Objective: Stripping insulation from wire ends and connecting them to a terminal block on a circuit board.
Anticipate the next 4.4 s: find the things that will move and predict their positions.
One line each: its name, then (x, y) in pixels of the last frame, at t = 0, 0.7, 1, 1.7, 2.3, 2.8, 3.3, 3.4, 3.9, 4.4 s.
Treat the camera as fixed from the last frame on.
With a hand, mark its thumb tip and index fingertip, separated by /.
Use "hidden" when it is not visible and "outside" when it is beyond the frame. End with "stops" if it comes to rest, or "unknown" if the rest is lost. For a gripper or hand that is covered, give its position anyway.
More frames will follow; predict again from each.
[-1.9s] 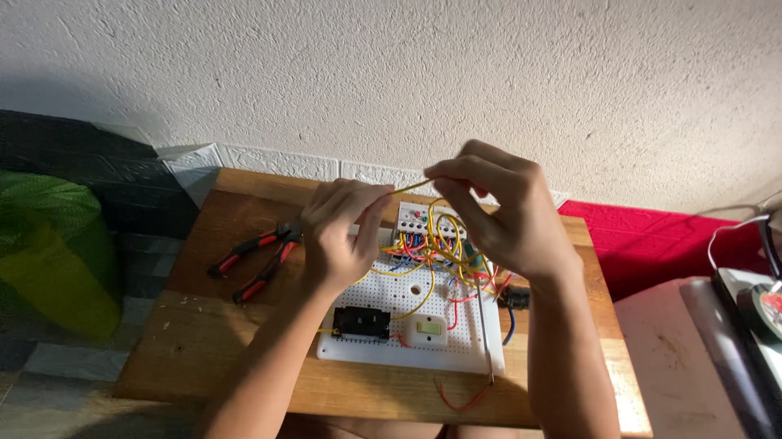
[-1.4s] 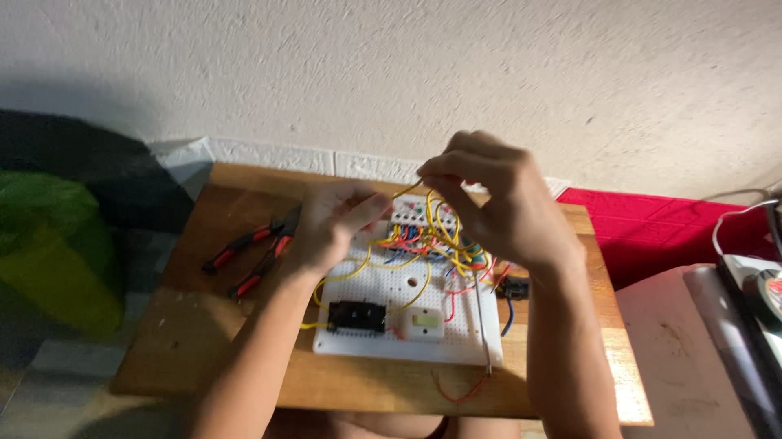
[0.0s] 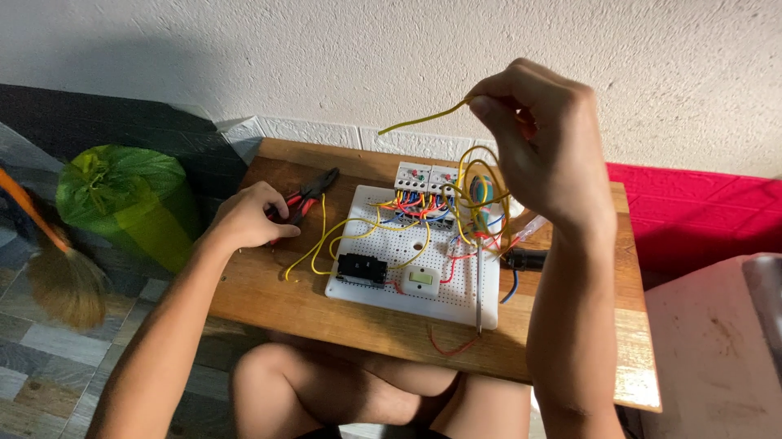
red and black pliers: (301, 201) (334, 105) (372, 136) (373, 143) (363, 147) (363, 152) (367, 156) (367, 156) (360, 154) (360, 150)
coil of yellow wire: (479, 193) (434, 183) (417, 187) (414, 195) (391, 209) (385, 216) (402, 226) (404, 225) (392, 226) (395, 221)
left hand: (297, 232)/(284, 221) (348, 143)/(332, 155) (373, 172)/(364, 189) (381, 186)/(369, 191) (373, 181)/(365, 194) (377, 184)/(359, 198) (374, 185)/(360, 199) (374, 185)/(360, 201) (370, 177)/(358, 195) (371, 175)/(357, 194)
right hand: (476, 99)/(469, 109) (455, 86)/(438, 96) (449, 97)/(433, 99) (440, 99)/(428, 106) (401, 126)/(380, 129) (393, 132)/(373, 130) (410, 140)/(392, 142) (410, 140)/(394, 143) (405, 136)/(387, 140) (411, 133)/(394, 134)

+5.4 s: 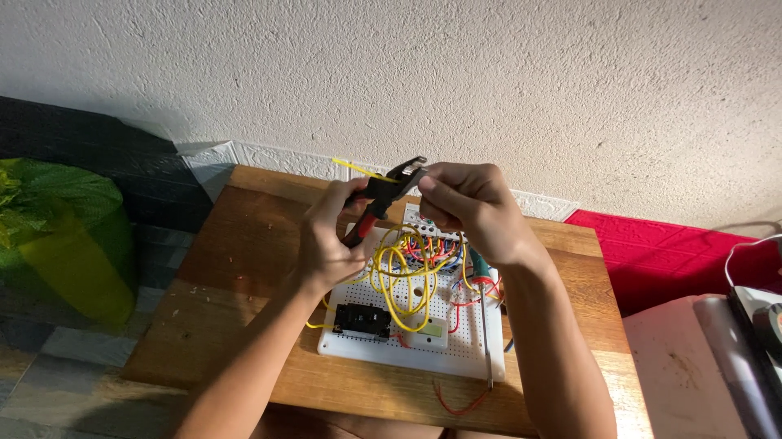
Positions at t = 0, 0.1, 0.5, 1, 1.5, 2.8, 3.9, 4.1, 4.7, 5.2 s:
red and black pliers: (379, 198) (380, 195) (378, 196) (372, 189) (386, 203) (313, 213) (311, 221) stops
coil of yellow wire: (402, 271) (407, 271) (418, 268) (432, 244) (441, 252) (469, 235) (559, 202) (561, 227) (549, 208) (549, 208)
short yellow wire piece: hidden hidden hidden (362, 160) (406, 192) (471, 163) (316, 181) (327, 181) (351, 195) (386, 200)
left hand: (371, 219)/(372, 187) (368, 225)/(371, 193) (367, 230)/(375, 210) (364, 217)/(367, 200) (363, 215)/(373, 187) (307, 240)/(304, 204) (324, 195)/(339, 190) (331, 192)/(349, 195) (359, 205)/(372, 216) (388, 233)/(391, 255)
right hand: (429, 185)/(410, 198) (429, 182)/(409, 197) (431, 183)/(411, 194) (451, 169)/(432, 170) (416, 194)/(401, 184) (466, 156)/(465, 168) (587, 134)/(576, 139) (562, 162)/(558, 158) (476, 191)/(474, 178) (390, 215)/(379, 217)

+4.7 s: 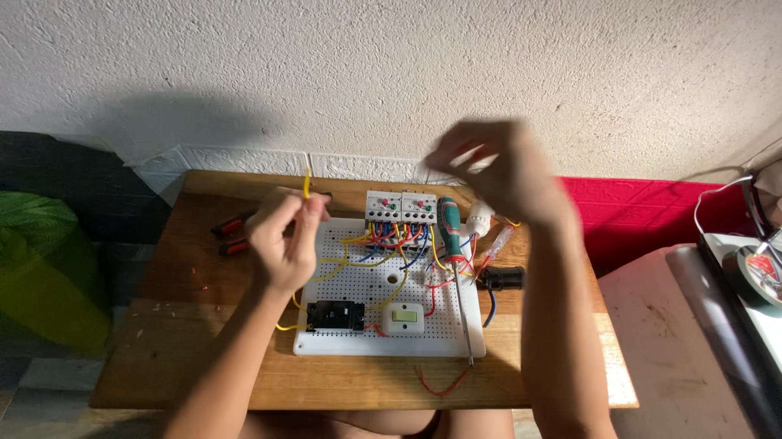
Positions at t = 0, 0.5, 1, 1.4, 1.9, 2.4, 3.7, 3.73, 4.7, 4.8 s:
red and black pliers: (254, 228) (254, 228) (254, 228) (276, 215) (274, 168) (309, 160) (346, 200) (344, 199) (352, 201) (353, 202)
short yellow wire piece: (305, 190) (337, 192) (536, 106) (455, 135) (437, 133) (378, 153) (390, 186) (389, 187) (399, 184) (399, 186)
left hand: (314, 199)/(331, 209) (345, 226)/(353, 248) (206, 197)/(218, 205) (266, 253)/(258, 219) (268, 201)/(269, 206) (329, 189)/(310, 221) (357, 226)/(319, 238) (356, 226)/(319, 237) (351, 224)/(325, 234) (355, 222)/(330, 226)
right hand: (432, 172)/(429, 158) (340, 208)/(328, 213) (529, 119)/(528, 116) (462, 151)/(449, 134) (448, 140)/(428, 129) (389, 154)/(372, 160) (388, 192)/(365, 192) (389, 193)/(366, 193) (394, 192)/(378, 196) (396, 194)/(377, 195)

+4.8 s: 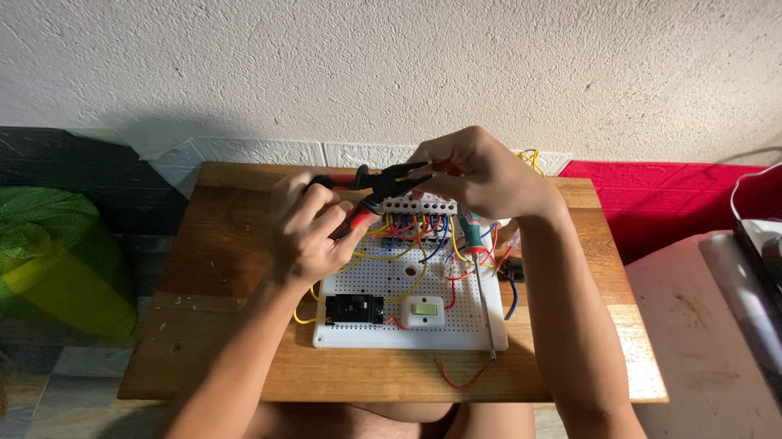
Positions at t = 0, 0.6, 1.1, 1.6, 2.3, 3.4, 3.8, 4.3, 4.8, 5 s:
left hand: (371, 214)/(345, 219) (372, 216)/(348, 214) (352, 202)/(331, 176) (348, 200)/(341, 176) (356, 197)/(342, 183) (381, 215)/(345, 221) (380, 213)/(347, 218) (354, 196)/(323, 168) (362, 194)/(338, 175) (362, 195)/(339, 179)
right hand: (414, 185)/(395, 187) (414, 184)/(395, 186) (408, 188)/(390, 187) (407, 193)/(389, 193) (407, 198)/(390, 197) (392, 186)/(383, 186) (397, 186)/(388, 187) (401, 193)/(391, 189) stops

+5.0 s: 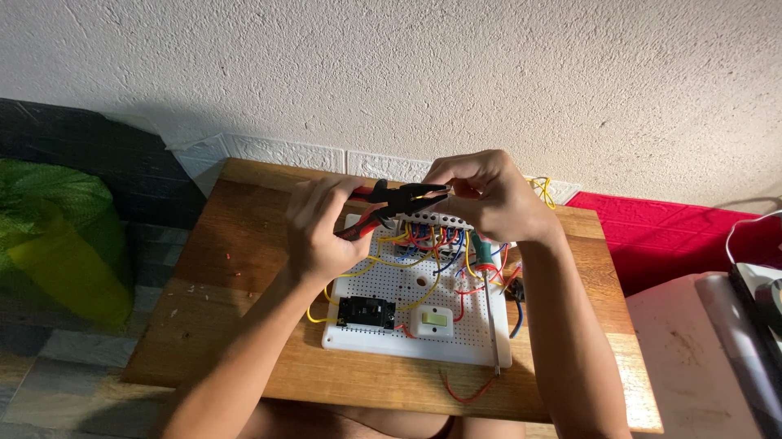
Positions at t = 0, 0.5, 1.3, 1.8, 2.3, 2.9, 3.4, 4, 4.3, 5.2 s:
red and black pliers: (385, 202) (385, 203) (391, 203) (390, 204) (385, 207) (385, 211) (384, 216) (387, 220) (389, 219) (387, 213)
short yellow wire piece: (437, 190) (436, 192) (436, 196) (437, 196) (437, 197) (439, 197) (436, 197) (433, 204) (435, 208) (434, 200)
left hand: (386, 202)/(367, 185) (375, 207)/(353, 215) (390, 216)/(354, 224) (392, 221)/(358, 227) (357, 200)/(349, 177) (357, 202)/(368, 190) (352, 207)/(363, 188) (355, 217)/(378, 183) (355, 212)/(385, 178) (355, 209)/(376, 191)

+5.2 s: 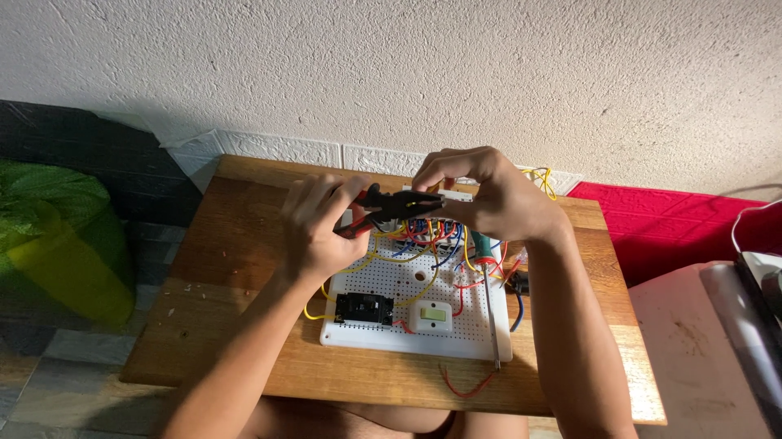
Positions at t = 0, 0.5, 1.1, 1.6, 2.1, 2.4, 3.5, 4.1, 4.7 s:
red and black pliers: (382, 207) (404, 215) (402, 236) (403, 236) (401, 236) (402, 233) stops
short yellow wire piece: (429, 193) (442, 213) (436, 241) (438, 244) (439, 243) (443, 240) (438, 237) stops
left hand: (350, 203)/(370, 185) (369, 216)/(397, 181) (374, 221)/(409, 192) (373, 222)/(410, 192) (371, 222)/(404, 196) (371, 222)/(399, 201) (368, 220)/(408, 189) (369, 223)/(408, 187) (373, 226)/(408, 186)
right hand: (424, 208)/(410, 201) (438, 221)/(436, 212) (436, 237)/(430, 241) (444, 231)/(430, 244) (453, 233)/(430, 244) (440, 244)/(418, 247) (447, 233)/(432, 233) (453, 228)/(432, 231) (466, 230)/(437, 231)

